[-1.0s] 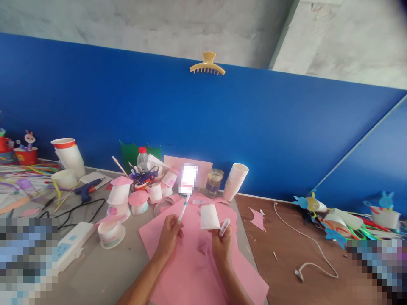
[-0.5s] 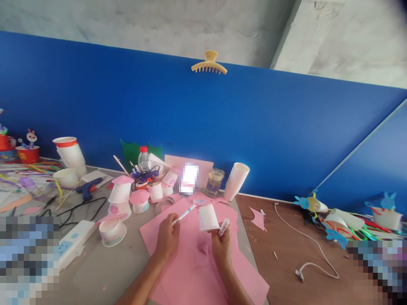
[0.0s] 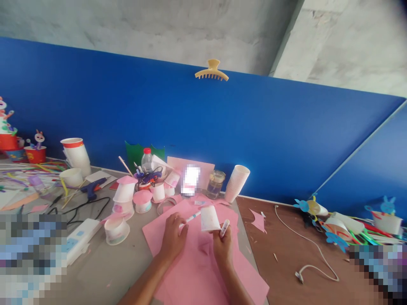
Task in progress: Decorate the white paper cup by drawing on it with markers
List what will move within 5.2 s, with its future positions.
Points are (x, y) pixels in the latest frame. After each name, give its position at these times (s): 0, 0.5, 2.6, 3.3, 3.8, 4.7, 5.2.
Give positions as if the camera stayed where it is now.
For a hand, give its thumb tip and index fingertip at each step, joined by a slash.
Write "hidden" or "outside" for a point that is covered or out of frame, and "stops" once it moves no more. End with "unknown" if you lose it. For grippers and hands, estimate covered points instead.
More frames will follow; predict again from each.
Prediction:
white paper cup with pink base: (210, 219) (194, 227) hidden (208, 242) (205, 237) (201, 239) (199, 240)
white marker with pink band: (225, 229) (204, 246) (227, 236) (235, 231) (206, 241) (187, 226) (186, 225)
left hand: (186, 225)/(186, 225) (191, 228)/(197, 218) unknown
right hand: (216, 229)/(218, 231) (203, 242)/(205, 240) (214, 224)/(212, 223) (224, 221)/(225, 218) (219, 230)/(214, 223) (200, 238)/(197, 243) (200, 236)/(201, 248)

